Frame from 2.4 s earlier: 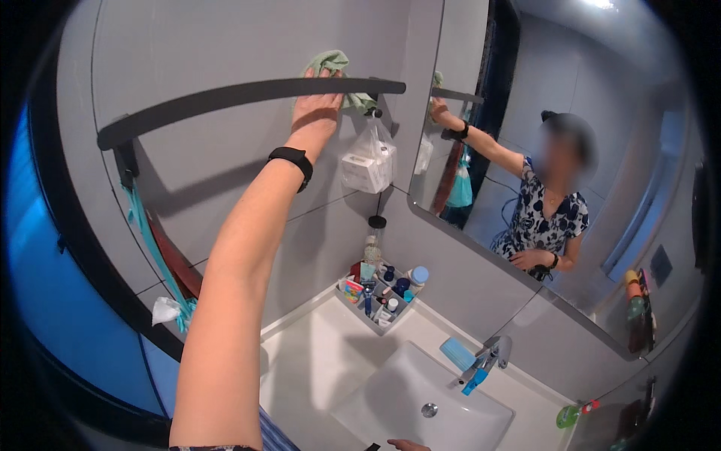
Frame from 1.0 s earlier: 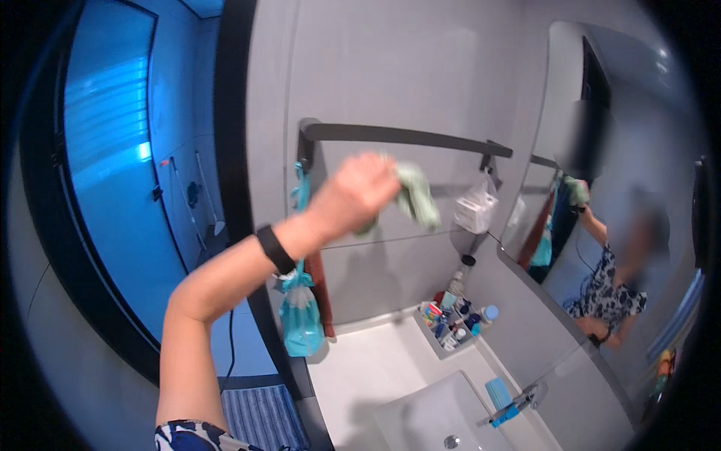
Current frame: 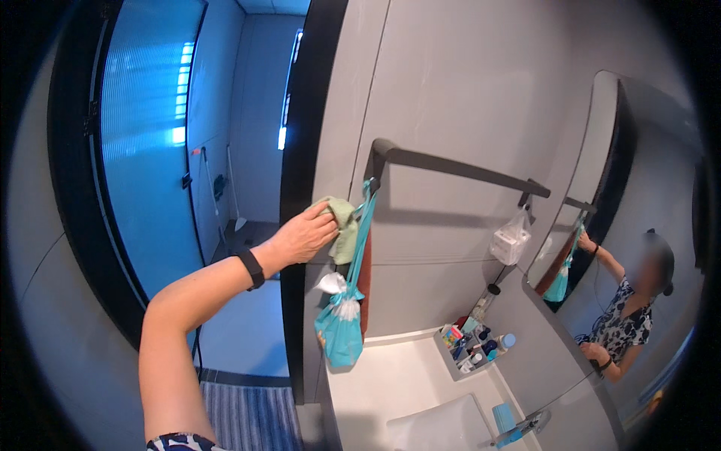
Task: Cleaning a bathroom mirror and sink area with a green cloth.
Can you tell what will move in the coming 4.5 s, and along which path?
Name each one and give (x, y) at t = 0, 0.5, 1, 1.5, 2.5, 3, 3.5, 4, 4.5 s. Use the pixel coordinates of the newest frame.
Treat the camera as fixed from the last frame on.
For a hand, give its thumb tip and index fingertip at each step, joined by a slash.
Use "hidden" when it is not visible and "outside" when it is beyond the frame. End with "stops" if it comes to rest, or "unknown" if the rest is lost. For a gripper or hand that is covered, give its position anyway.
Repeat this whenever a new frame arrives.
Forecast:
green cloth: (341, 225) (389, 30) (384, 9) (347, 154) (313, 335) (385, 395) (444, 293) (470, 279) (388, 319)
left hand: (323, 236)/(334, 224) (379, 34)/(380, 15) (372, 20)/(374, 4) (326, 203)/(331, 181) (306, 341)/(308, 337) (384, 375)/(394, 377) (376, 372)/(378, 357) (376, 407)/(382, 399) (382, 414)/(388, 408)
right hand: outside outside/(410, 447) (409, 450)/(414, 444) outside outside (384, 410)/(397, 390) (431, 297)/(442, 285) (474, 268)/(473, 267) (396, 324)/(396, 317)

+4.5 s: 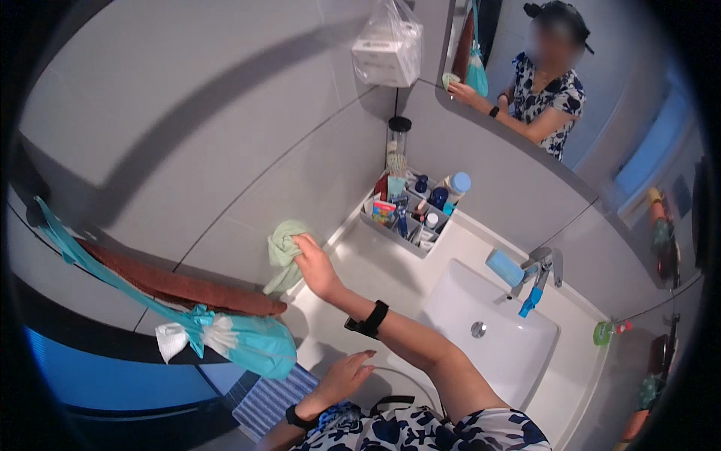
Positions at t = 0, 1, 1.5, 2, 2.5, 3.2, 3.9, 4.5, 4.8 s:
green cloth: (285, 253) (337, 269) (323, 300) (373, 259) (443, 236) (351, 339) (488, 418) (400, 378) (396, 403)
left hand: (373, 366)/(373, 351) (355, 386)/(354, 370) (343, 394)/(341, 378) (360, 392)/(359, 377) (374, 387)/(375, 373) (350, 391)/(355, 374) outside/(393, 445) (383, 450)/(392, 437) (401, 435)/(413, 423)
right hand: (299, 252)/(294, 240) (338, 273)/(339, 253) (313, 317)/(309, 303) (378, 270)/(384, 255) (448, 242)/(450, 232) (350, 349)/(352, 343) (490, 427)/(508, 420) (370, 385)/(376, 369) (390, 418)/(397, 404)

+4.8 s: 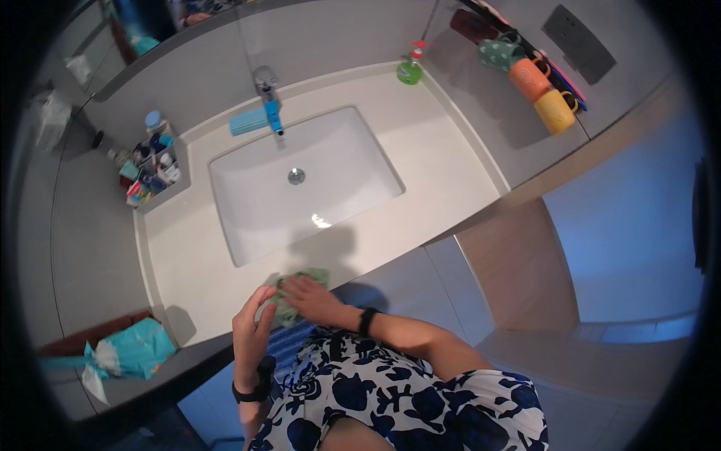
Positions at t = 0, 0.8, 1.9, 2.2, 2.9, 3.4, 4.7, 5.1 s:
green cloth: (293, 291) (487, 190) (219, 334) (226, 277) (448, 179) (377, 107) (422, 128) (455, 182)
left hand: (272, 306)/(267, 288) (301, 267)/(297, 250) (244, 370)/(232, 359) (241, 360)/(231, 347) (232, 244)/(215, 228) (226, 274)/(203, 250) (222, 280)/(202, 252) unknown
right hand: (308, 306)/(294, 291) (488, 191)/(483, 192) (208, 339)/(204, 344) (254, 286)/(246, 280) (419, 183)/(423, 164) (352, 116)/(351, 101) (424, 142)/(429, 126) (451, 174)/(460, 157)

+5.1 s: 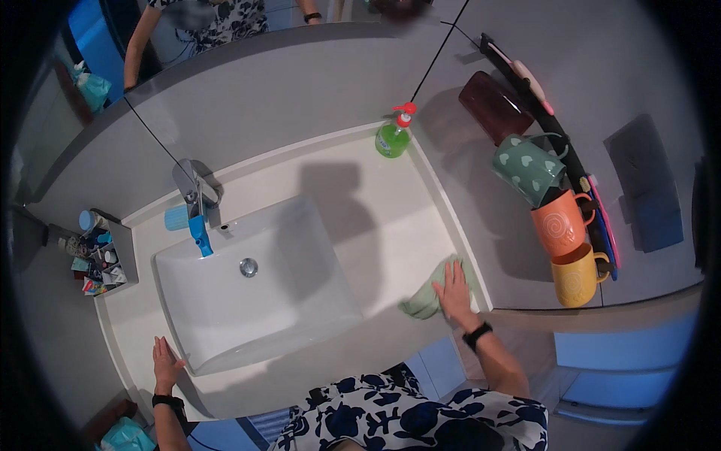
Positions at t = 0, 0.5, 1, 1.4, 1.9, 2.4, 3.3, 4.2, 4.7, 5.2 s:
green cloth: (436, 292) (408, 250) (401, 222) (441, 292) (425, 307) (457, 239) (444, 209) (478, 232) (422, 93) (427, 210)
right hand: (433, 283)/(448, 261) (407, 221)/(422, 202) (407, 222)/(416, 203) (441, 297)/(457, 283) (442, 295)/(452, 283) (458, 242)/(460, 227) (448, 225)/(448, 210) (487, 238)/(490, 218) (432, 121)/(431, 101) (430, 212)/(429, 200)

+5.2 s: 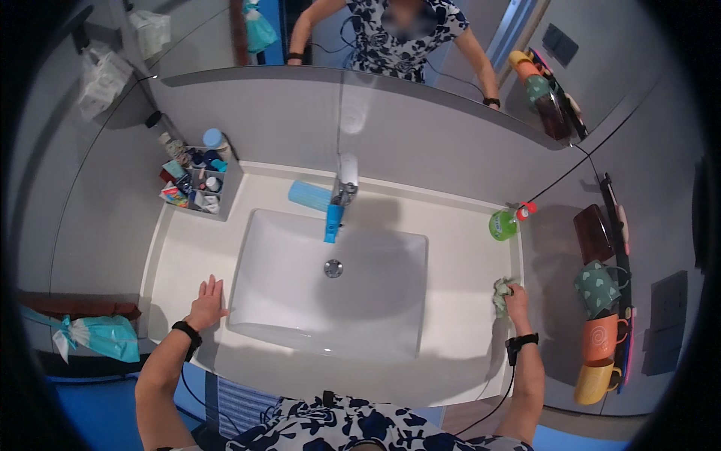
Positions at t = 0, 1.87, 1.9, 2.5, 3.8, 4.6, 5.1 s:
green cloth: (501, 295) (329, 266) (323, 269) (271, 190) (422, 208) (361, 223) (367, 207)
light blue ribbed soap box: (310, 196) (294, 215) (284, 219) (244, 292) (294, 244) (305, 261) (303, 243)
left hand: (230, 315)/(222, 280) (293, 233)/(287, 216) (286, 236)/(278, 220) (253, 300)/(249, 282) (288, 221)/(299, 230) (306, 244)/(303, 242) (304, 228)/(307, 234)
right hand: (504, 298)/(507, 288) (340, 263)/(335, 249) (333, 262)/(329, 249) (281, 202)/(285, 188) (413, 219)/(416, 213) (369, 219)/(366, 211) (360, 224)/(357, 214)

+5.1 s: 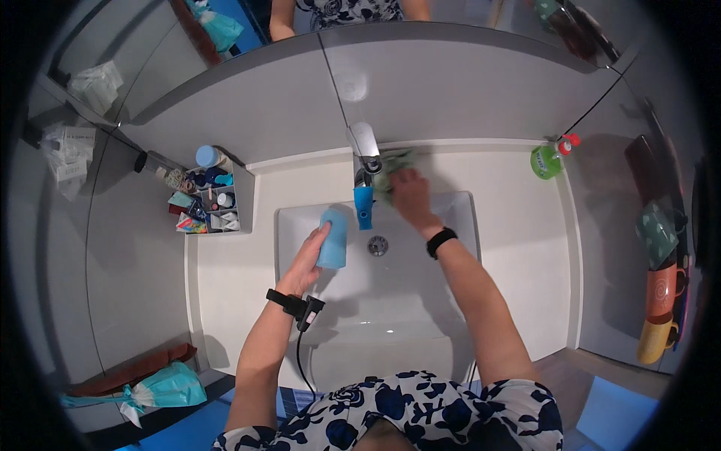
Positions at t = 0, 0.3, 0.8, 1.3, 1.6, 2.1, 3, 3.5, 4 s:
green cloth: (391, 175) (416, 175) (401, 181) (375, 239) (393, 258) (378, 299) (349, 270) (374, 257) (349, 288)
light blue ribbed soap box: (332, 238) (333, 194) (329, 180) (322, 182) stops
left hand: (328, 222)/(334, 225) (333, 212)/(325, 181) (329, 196)/(325, 168) (344, 256)/(336, 239) (356, 268)/(351, 252) (368, 290)/(365, 283) (344, 258)/(348, 255) (366, 286)/(362, 280) (355, 273)/(358, 267)
right hand: (389, 196)/(383, 186) (431, 177)/(431, 168) (414, 183)/(409, 171) (383, 251)/(380, 237) (395, 263)/(396, 253) (386, 277)/(386, 270) (357, 273)/(356, 259) (401, 268)/(397, 266) (347, 276)/(347, 271)

